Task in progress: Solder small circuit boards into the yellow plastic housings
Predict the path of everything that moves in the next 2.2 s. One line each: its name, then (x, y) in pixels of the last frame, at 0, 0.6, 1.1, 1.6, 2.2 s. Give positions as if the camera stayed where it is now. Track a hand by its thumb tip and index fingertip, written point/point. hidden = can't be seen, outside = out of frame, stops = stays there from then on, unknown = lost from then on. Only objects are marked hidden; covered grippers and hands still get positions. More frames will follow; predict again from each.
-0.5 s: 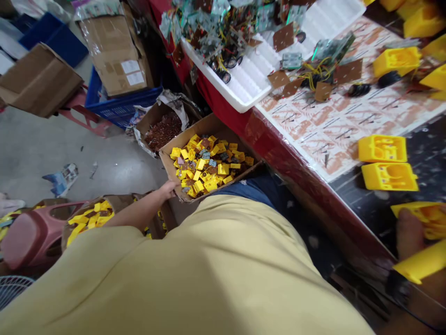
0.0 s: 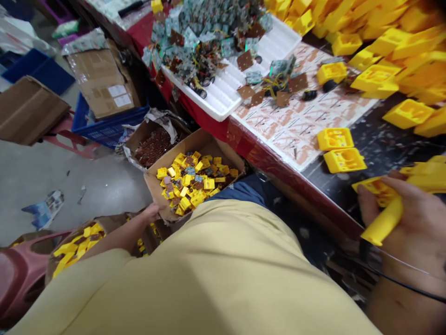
yellow soldering iron: (387, 220) (426, 181) outside (431, 178) (410, 173)
cardboard box of yellow parts: (207, 169) (230, 162) stops
yellow plastic housing: (377, 190) (370, 184) (393, 191) (383, 188) (376, 188)
yellow plastic housing: (335, 140) (335, 140) (340, 127) (307, 136) (324, 155)
yellow plastic housing: (344, 161) (344, 161) (346, 162) (355, 165) (357, 171)
right hand: (355, 186)/(378, 173) (344, 189)/(380, 174) (370, 200)/(399, 190) (354, 187)/(385, 170) (347, 185)/(370, 164)

